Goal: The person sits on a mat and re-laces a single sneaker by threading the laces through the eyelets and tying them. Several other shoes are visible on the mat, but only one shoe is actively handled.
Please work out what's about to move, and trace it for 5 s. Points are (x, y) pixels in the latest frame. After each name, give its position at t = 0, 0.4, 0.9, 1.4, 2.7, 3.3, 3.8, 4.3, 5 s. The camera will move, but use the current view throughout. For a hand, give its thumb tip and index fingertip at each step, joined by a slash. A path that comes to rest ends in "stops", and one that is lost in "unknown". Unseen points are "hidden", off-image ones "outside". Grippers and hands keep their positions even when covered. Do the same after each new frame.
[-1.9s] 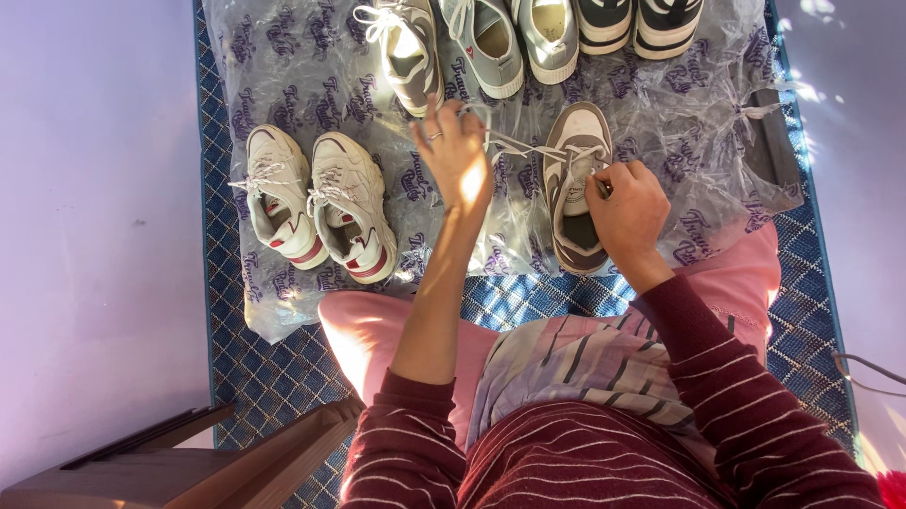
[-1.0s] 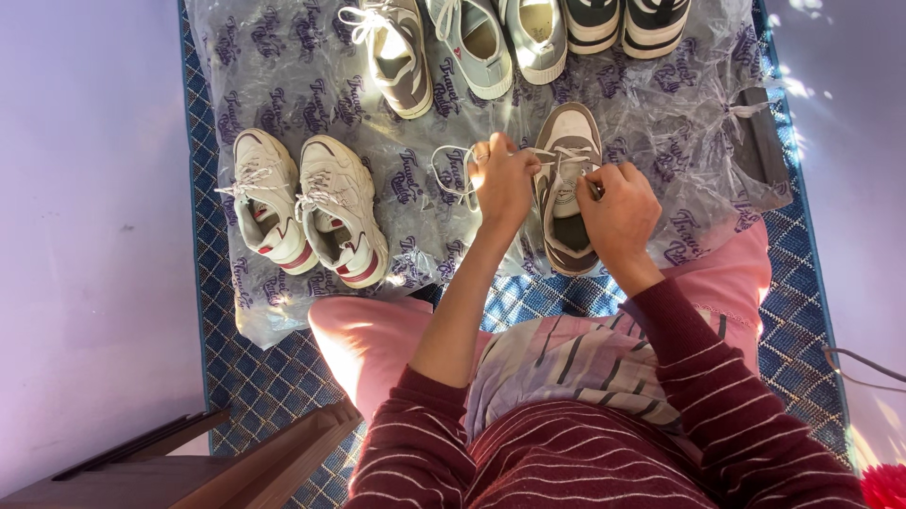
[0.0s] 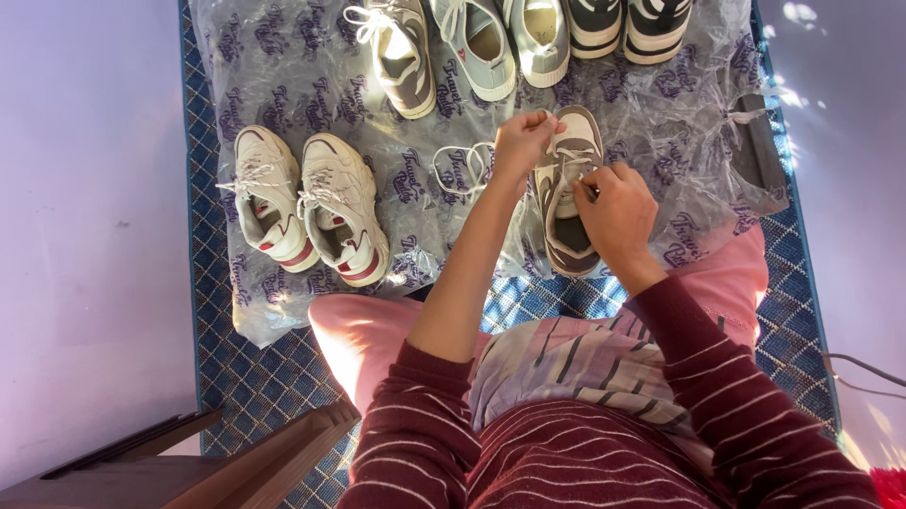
white shoelace: (552, 156) (561, 144) (580, 116) (601, 102) (602, 103) (592, 91) (602, 104) (599, 130) (601, 126)
left hand: (553, 117)/(555, 119) (581, 87)/(576, 80) (600, 54)/(601, 45) (603, 109)/(599, 108) (596, 102)/(594, 100) (577, 84)/(571, 98) (603, 110)/(597, 107) (591, 124)/(584, 117) (597, 125)/(602, 120)
right hand: (574, 182)/(587, 184) (562, 139)/(573, 125) (596, 79)/(607, 86) (620, 70)/(621, 63) (615, 106)/(614, 100) (658, 102)/(666, 97) (614, 101)/(605, 90) (609, 144)/(614, 131) (607, 131)/(622, 116)

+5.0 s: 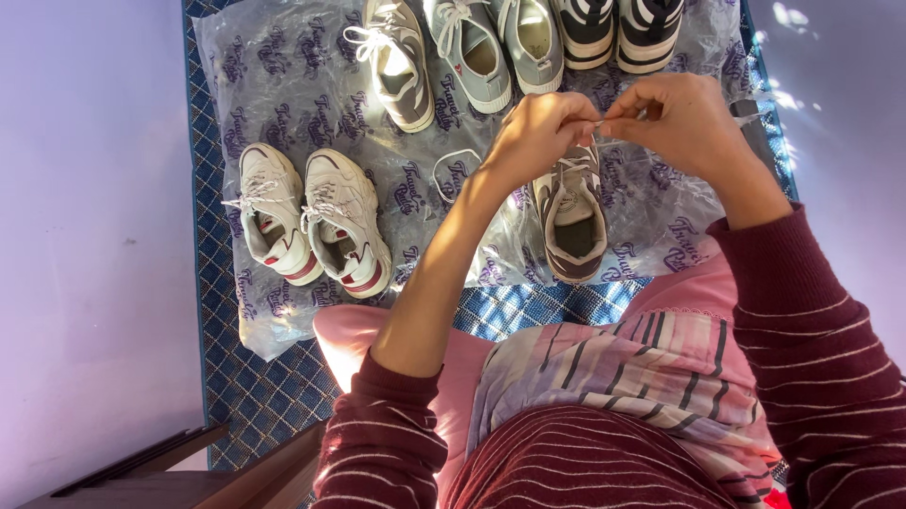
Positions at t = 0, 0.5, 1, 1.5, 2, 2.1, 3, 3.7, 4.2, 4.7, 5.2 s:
brown and white sneaker: (569, 201) (569, 201) (569, 201) (569, 201) (569, 201) (569, 201) (572, 191) stops
white shoelace: (595, 127) (581, 100) (575, 97) (577, 135) (580, 123) (579, 123) (565, 160) (573, 161) stops
left hand: (591, 126)/(595, 121) (562, 100)/(567, 107) (543, 99)/(548, 103) (559, 121)/(557, 102) (573, 126)/(569, 125) (579, 123)/(579, 124) (560, 156)/(551, 163) (580, 162)/(574, 165) (583, 157)/(577, 161) (584, 162)/(578, 166) (585, 168)/(578, 167)
right hand: (601, 132)/(616, 116) (628, 102)/(630, 96) (638, 98)/(647, 102) (622, 105)/(621, 104) (602, 120)/(598, 115) (596, 123)/(591, 118) (574, 186)/(590, 166) (603, 163)/(600, 157) (612, 159)/(606, 155) (602, 156)/(598, 155) (601, 160)/(606, 158)

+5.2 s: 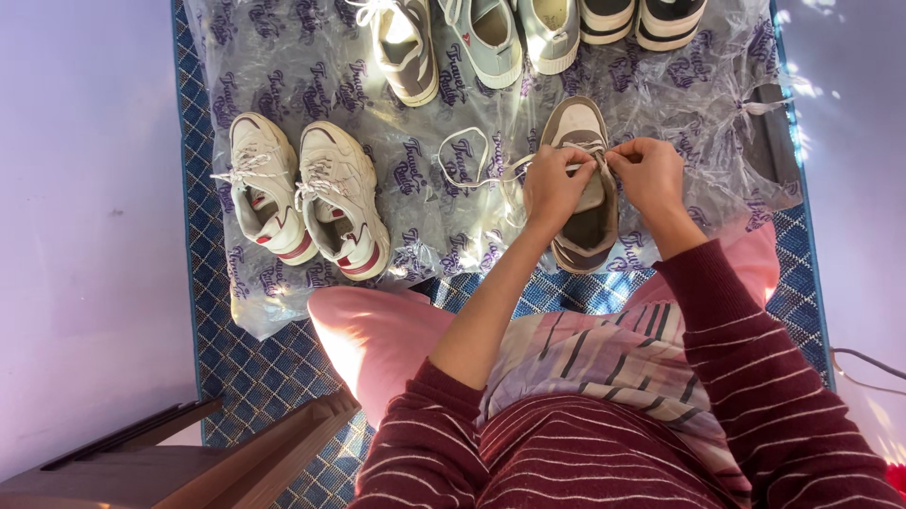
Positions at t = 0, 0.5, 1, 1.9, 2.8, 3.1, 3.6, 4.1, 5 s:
white shoelace: (589, 154) (604, 154) (589, 154) (587, 154) (587, 154) (586, 155) (585, 153) (588, 156) (646, 105)
left hand: (594, 164)/(587, 162) (573, 179)/(550, 174) (569, 175)/(556, 179) (569, 178)/(553, 182) (566, 174)/(552, 180) (565, 175)/(552, 180) (565, 174)/(551, 178) (562, 175)/(549, 182) (693, 73)/(680, 56)
right hand: (611, 155)/(616, 153) (691, 124)/(699, 126) (616, 160)/(619, 149) (618, 152)/(619, 141) (616, 157)/(616, 144) (621, 150)/(630, 147) (611, 159)/(610, 155) (620, 158)/(623, 155) (720, 39)/(732, 24)

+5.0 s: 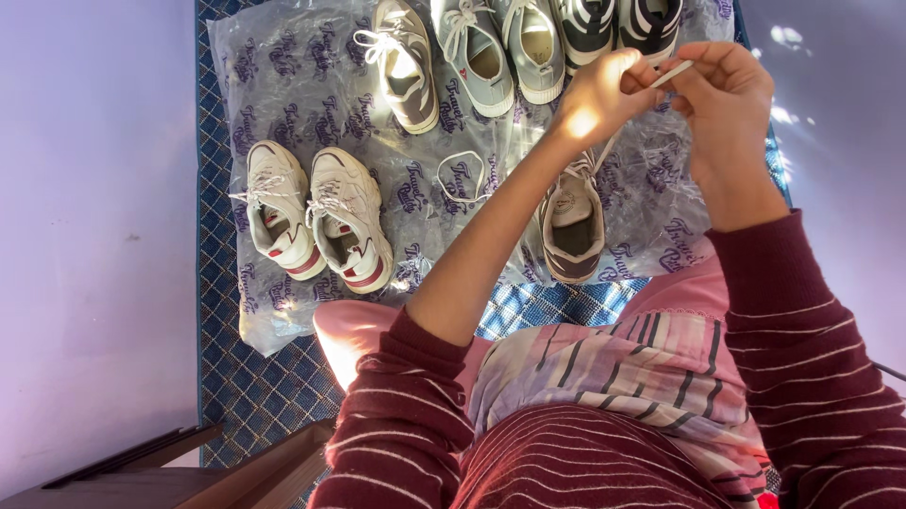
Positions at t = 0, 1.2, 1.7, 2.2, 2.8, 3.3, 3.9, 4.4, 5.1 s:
white shoelace: (623, 124) (640, 144) (644, 144) (589, 155) (583, 158) (572, 171) (560, 172) stops
left hand: (662, 97)/(650, 83) (602, 31)/(608, 19) (564, 67)/(570, 52) (587, 119)/(585, 110) (581, 140)/(580, 132) (571, 193)/(544, 187) (546, 183)/(546, 184) stops
right hand: (679, 66)/(687, 53) (682, 58)/(689, 62) (695, 79)/(698, 69) (612, 110)/(603, 99) (592, 140)/(594, 134) (585, 166)/(587, 162) (565, 182)/(572, 175) (558, 175)/(565, 171) (556, 176)/(562, 172)

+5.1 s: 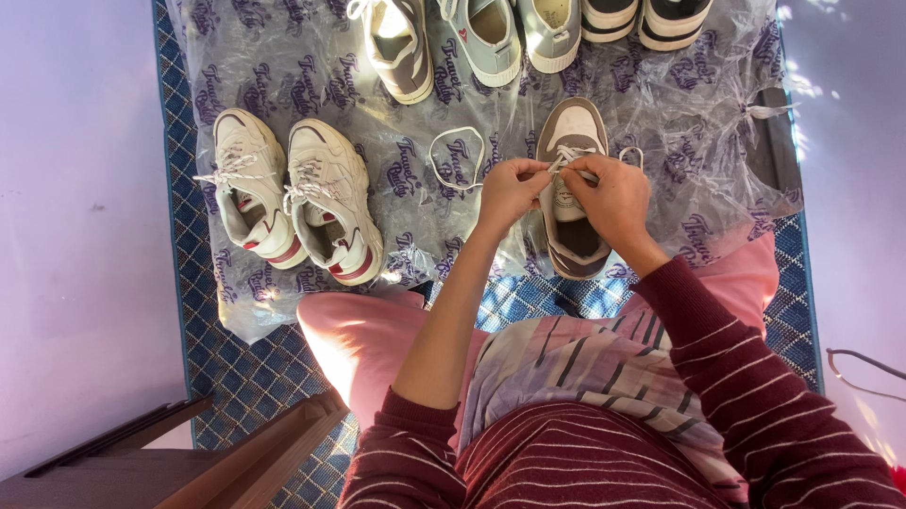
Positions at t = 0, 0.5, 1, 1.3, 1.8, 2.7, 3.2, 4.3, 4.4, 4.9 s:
brown and white sneaker: (575, 189) (577, 192) (581, 200) (581, 203) (579, 206) (582, 207) (587, 204) (588, 195) stops
left hand: (548, 174)/(550, 169) (554, 173)/(554, 169) (547, 174)/(548, 174) (505, 158)/(505, 156) (547, 190)/(550, 177) (546, 192)/(550, 176) (502, 171)/(516, 149) (542, 176)/(560, 164) (554, 181)/(566, 173) (497, 158)/(493, 163)
right hand: (565, 173)/(571, 167) (588, 158)/(595, 142) (593, 191)/(605, 182) (592, 192)/(605, 186) (587, 196)/(600, 189) (585, 198)/(601, 180) (590, 197)/(606, 184) stops

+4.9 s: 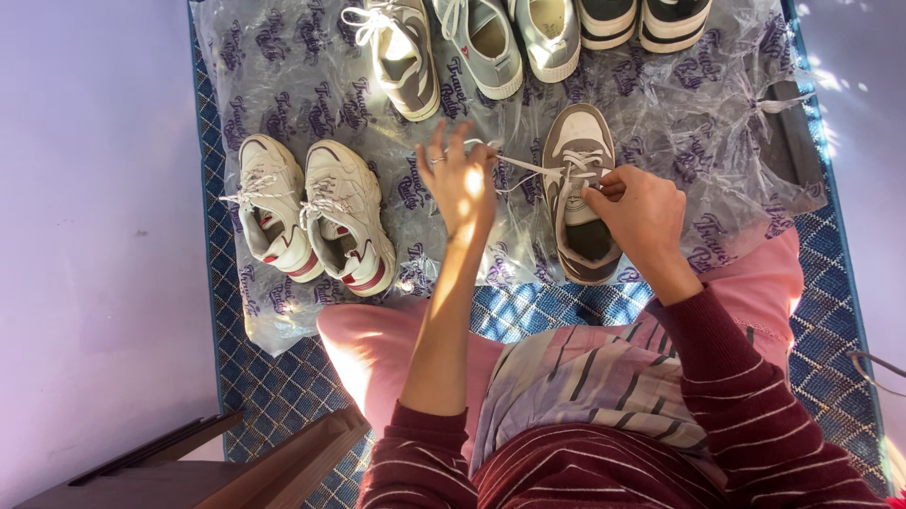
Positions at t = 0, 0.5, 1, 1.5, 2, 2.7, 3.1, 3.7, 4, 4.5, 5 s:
white shoelace: (544, 170) (567, 169) (567, 173) (554, 179) (556, 175) (547, 149) (576, 113) (611, 55) (614, 44) (607, 49) (611, 71)
left hand: (492, 160)/(488, 165) (555, 181)/(555, 169) (548, 185)/(546, 181) (530, 210)/(532, 200) (545, 167)/(551, 169) (524, 104)/(527, 108) (603, 45)/(577, 25) (611, 49)/(622, 47) (599, 66)/(594, 72) (593, 59)/(594, 51) (602, 74)/(601, 71)
right hand: (585, 189)/(605, 183) (583, 192)/(603, 186) (585, 193)/(605, 185) (583, 198)/(604, 192) (582, 202)/(605, 195) (585, 204)/(608, 194) (575, 125)/(587, 97) outside outside outside (618, 76)/(628, 67)

